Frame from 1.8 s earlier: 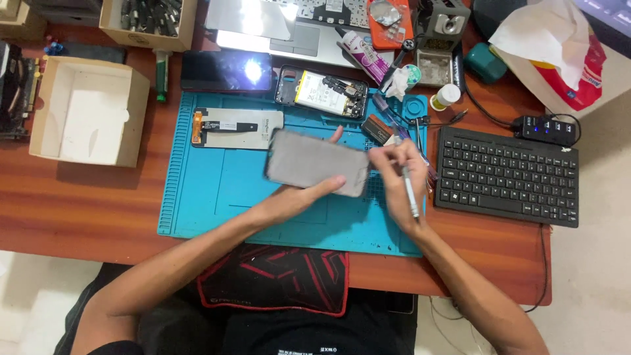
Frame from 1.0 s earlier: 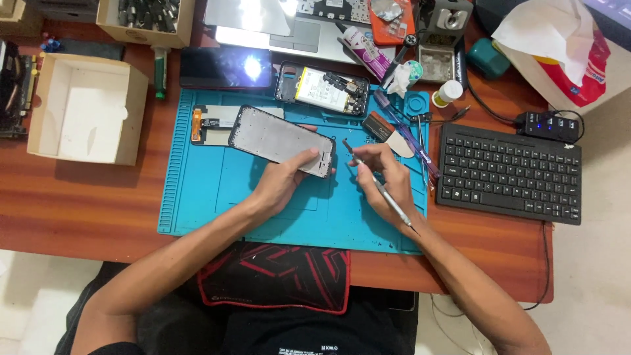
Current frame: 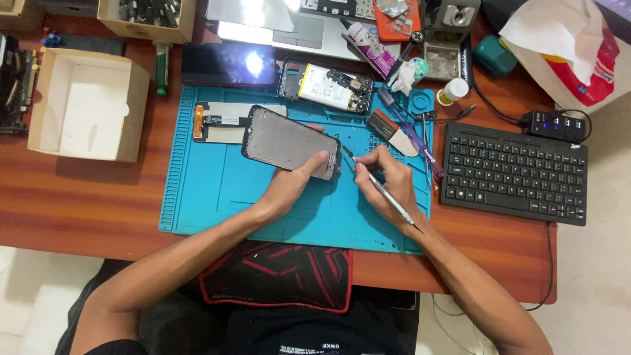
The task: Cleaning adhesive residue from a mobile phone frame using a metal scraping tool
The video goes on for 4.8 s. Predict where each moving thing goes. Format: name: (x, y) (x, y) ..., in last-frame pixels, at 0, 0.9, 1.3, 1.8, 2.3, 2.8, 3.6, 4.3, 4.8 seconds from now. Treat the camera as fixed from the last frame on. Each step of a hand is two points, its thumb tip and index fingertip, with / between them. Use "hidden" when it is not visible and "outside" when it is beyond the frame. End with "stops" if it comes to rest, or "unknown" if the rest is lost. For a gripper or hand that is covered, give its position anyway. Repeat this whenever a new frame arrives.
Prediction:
silver metal scraping tool: (382, 189) (374, 188) (382, 193) (377, 196) (372, 197) (374, 197) (374, 201) (375, 207) (377, 210)
left hand: (344, 137)/(317, 135) (337, 152)/(317, 140) (330, 159)/(316, 131) (329, 152)/(311, 129) (343, 159)/(321, 149) (326, 159)/(311, 133) (315, 140)/(305, 129) (321, 149)/(310, 134) (322, 150)/(313, 133)
right hand: (358, 166)/(358, 164) (355, 167)/(355, 165) (353, 167)/(352, 164) (354, 173)/(355, 171) (353, 169)/(354, 168) (348, 175)/(348, 173) (349, 180)/(351, 179) (348, 183)/(351, 184) (350, 185)/(354, 187)

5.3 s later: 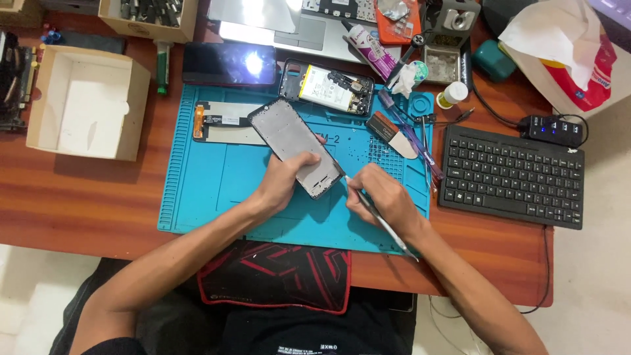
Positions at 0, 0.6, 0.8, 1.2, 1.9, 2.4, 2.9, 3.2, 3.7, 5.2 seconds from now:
gray phone frame with black edges: (296, 148) (298, 150) (299, 150) (300, 151) (305, 155) (299, 150) (301, 151) (301, 152) (303, 153) (306, 160)
left hand: (324, 155)/(316, 140) (328, 157)/(316, 141) (328, 156)/(317, 141) (331, 157)/(320, 140) (333, 159)/(322, 146) (330, 157)/(318, 144) (331, 158)/(319, 141) (329, 158)/(317, 141) (331, 158)/(320, 143) (340, 165)/(327, 152)

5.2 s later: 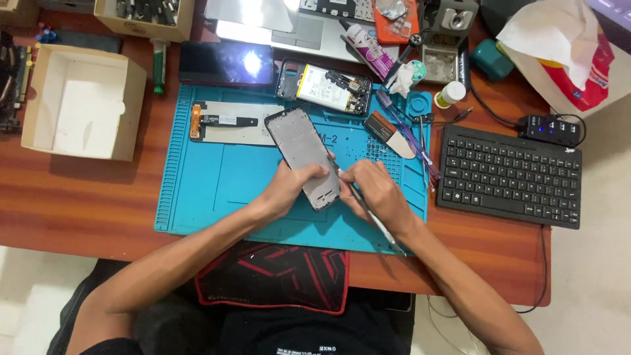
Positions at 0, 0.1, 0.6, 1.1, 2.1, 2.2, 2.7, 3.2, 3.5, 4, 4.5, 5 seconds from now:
gray phone frame with black edges: (304, 159) (303, 155) (293, 146) (291, 146) (294, 147) (297, 150) (308, 161) stops
silver metal scraping tool: (367, 207) (371, 214) (385, 204) (387, 205) (373, 213) (370, 211) (369, 206) (367, 203) (367, 202) (366, 201) (368, 199) (372, 195)
left hand: (338, 164)/(325, 152) (334, 162)/(321, 150) (318, 150)/(306, 136) (316, 149)/(302, 134) (318, 154)/(304, 137) (320, 157)/(310, 141) (332, 173)/(325, 160) (335, 174)/(331, 165) (336, 174)/(332, 163) (337, 163)/(333, 147) (331, 153)/(328, 141) (334, 153)/(326, 142)
right hand: (344, 180)/(347, 183) (344, 184)/(349, 186) (357, 177)/(353, 170) (351, 183)/(353, 179) (343, 189)/(347, 187) (340, 186)/(344, 184) (339, 180)/(343, 177) (338, 174)/(339, 172) (337, 174)/(340, 172) (339, 175)/(341, 169) (340, 176)/(341, 169) (344, 170)/(342, 167)

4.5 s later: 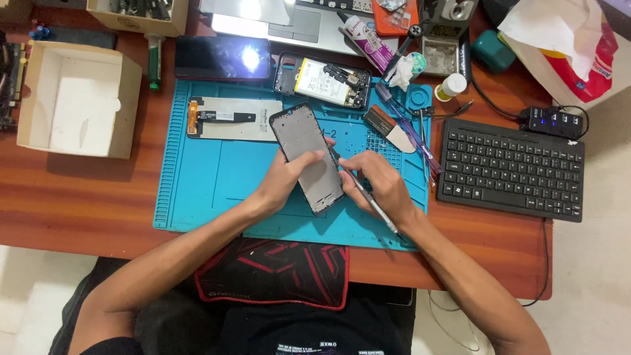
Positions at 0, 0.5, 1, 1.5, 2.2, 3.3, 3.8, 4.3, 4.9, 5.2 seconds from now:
gray phone frame with black edges: (308, 159) (309, 158) (311, 153) (307, 149) (302, 146) (299, 146) (307, 158) (313, 163) (307, 154) (306, 154)
silver metal scraping tool: (368, 195) (372, 191) (373, 183) (368, 182) (373, 190) (379, 205) (368, 195) (369, 193) (372, 196) (372, 198)
left hand: (329, 149)/(326, 137) (333, 149)/(325, 138) (328, 142)/(325, 135) (324, 141)/(321, 131) (317, 138)/(315, 123) (321, 138)/(312, 124) (323, 145)/(313, 135) (328, 152)/(320, 142) (320, 147)/(311, 138) (321, 146)/(310, 138)
right hand: (339, 172)/(340, 166) (344, 166)/(341, 163) (345, 161)/(342, 157) (340, 158)/(338, 153) (339, 166)/(342, 162) (343, 179)/(348, 179) (339, 171)/(341, 171) (341, 168)/(343, 166) (340, 171)/(344, 168) (342, 172)/(344, 171)

